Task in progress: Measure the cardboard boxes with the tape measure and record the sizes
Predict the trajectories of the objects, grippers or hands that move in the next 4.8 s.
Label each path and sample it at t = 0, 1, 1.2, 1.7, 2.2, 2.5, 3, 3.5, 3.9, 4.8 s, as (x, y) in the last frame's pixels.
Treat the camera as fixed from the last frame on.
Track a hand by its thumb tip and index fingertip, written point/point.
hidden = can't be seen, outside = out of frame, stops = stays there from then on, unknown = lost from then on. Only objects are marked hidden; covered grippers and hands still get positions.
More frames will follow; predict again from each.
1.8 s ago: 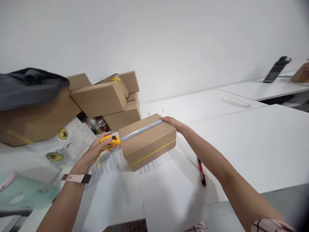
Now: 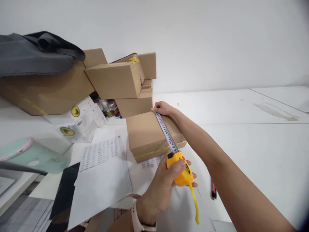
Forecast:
yellow tape measure: (180, 169) (121, 147) (123, 141) (167, 181) (172, 185) (166, 190) (161, 201) (164, 206) (164, 207) (150, 172)
cardboard box with yellow tape stripe: (154, 135) (160, 134) (159, 125) (156, 124) (156, 124) (156, 125) (152, 130) stops
red and black pen: (213, 189) (213, 189) (213, 189) (213, 189) (213, 189) (213, 189) (213, 189) (213, 189) (213, 189) (209, 179)
left hand: (185, 158)/(183, 157) (127, 143)/(121, 137) (134, 140)/(126, 132) (179, 189)/(173, 171) (185, 197)/(175, 173) (179, 207)/(169, 178) (171, 220)/(165, 187) (172, 227)/(167, 189) (173, 230)/(167, 188) (155, 179)/(147, 152)
right hand: (152, 110)/(157, 111) (183, 109)/(182, 113) (175, 100)/(174, 106) (172, 105)/(162, 98) (168, 107)/(161, 103) (170, 106)/(164, 102) (166, 141)/(166, 131) (183, 129)/(182, 127) (179, 120)/(176, 119) (210, 172)/(207, 169)

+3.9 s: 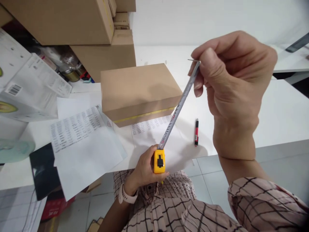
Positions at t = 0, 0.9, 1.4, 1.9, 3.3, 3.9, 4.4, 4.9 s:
yellow tape measure: (159, 161) (143, 138) (143, 137) (140, 138) stops
red and black pen: (196, 132) (195, 133) (187, 130) (191, 119) (177, 122) stops
left hand: (169, 174)/(161, 147) (148, 142)/(137, 120) (147, 139)/(143, 124) (173, 154)/(170, 137) stops
right hand: (202, 53)/(196, 54) (195, 127)/(192, 125) (196, 125)/(189, 127) (179, 124)/(180, 125) (164, 123)/(168, 125) stops

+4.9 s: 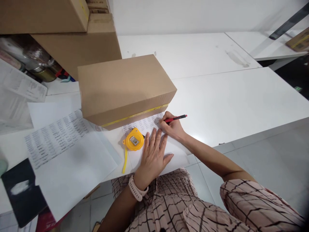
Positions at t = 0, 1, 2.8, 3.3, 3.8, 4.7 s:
yellow tape measure: (134, 140) (134, 140) (53, 97) (52, 87) (52, 91) (157, 160)
red and black pen: (173, 119) (174, 119) (172, 146) stops
right hand: (159, 122)/(164, 123) (161, 122)/(165, 123) (178, 52)/(179, 57) (155, 67)/(156, 65) (155, 67)/(157, 70) (172, 40)/(165, 47)

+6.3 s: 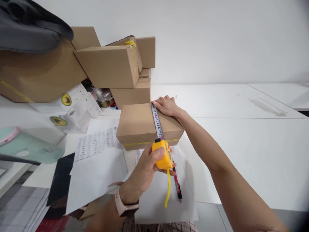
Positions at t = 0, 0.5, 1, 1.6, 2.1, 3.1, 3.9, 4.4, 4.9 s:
yellow tape measure: (163, 155) (113, 165) (118, 128) (162, 162) (162, 163) (158, 177) (163, 191) (143, 163) (145, 163)
cardboard box with yellow tape stripe: (149, 126) (149, 126) (154, 121) (155, 112) (153, 114) (152, 123) stops
red and black pen: (177, 181) (177, 181) (177, 181) (177, 181) (177, 181) (177, 181) (177, 181) (176, 180) (185, 154)
left hand: (166, 146)/(169, 146) (122, 167)/(110, 151) (120, 129)/(121, 117) (169, 167)/(163, 149) (169, 168)/(165, 152) (164, 192)/(159, 164) (165, 206)/(158, 167) (147, 168)/(141, 151) (149, 168)/(146, 153)
right hand: (153, 102)/(151, 105) (191, 112)/(181, 111) (182, 105)/(181, 103) (179, 94)/(170, 93) (168, 100)/(159, 90) (167, 114)/(167, 103) (181, 169)/(179, 175) (178, 169)/(171, 168) (175, 149)/(174, 154)

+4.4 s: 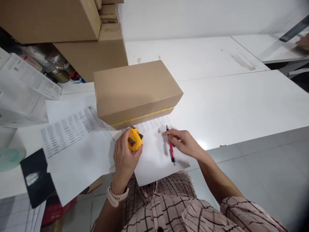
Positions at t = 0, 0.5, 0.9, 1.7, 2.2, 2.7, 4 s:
red and black pen: (170, 145) (177, 121) (176, 122) (178, 123) (179, 122) stops
right hand: (171, 136)/(164, 136) (166, 118)/(165, 123) (161, 121)/(165, 121) (163, 121)/(169, 125) (163, 121)/(169, 125) stops

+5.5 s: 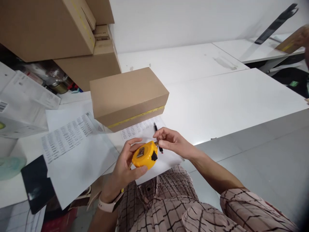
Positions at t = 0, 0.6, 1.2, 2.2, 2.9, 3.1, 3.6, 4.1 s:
yellow tape measure: (145, 155) (65, 99) (73, 87) (136, 131) (126, 139) (94, 134) (86, 113) (154, 130)
cardboard box with yellow tape stripe: (129, 99) (129, 99) (129, 99) (129, 99) (129, 99) (129, 99) (134, 96) (129, 83)
left hand: (146, 164)/(140, 140) (54, 89)/(66, 91) (60, 72)/(75, 80) (132, 129)/(141, 122) (126, 139)/(124, 123) (103, 135)/(86, 123) (86, 113)/(82, 103) (161, 132)/(153, 120)
right hand: (158, 141)/(155, 138) (160, 70)/(164, 72) (151, 78)/(155, 82) (127, 63)/(126, 61) (141, 42)/(143, 54) (166, 56)/(159, 67) (159, 62)/(160, 71) (145, 41)/(151, 52)

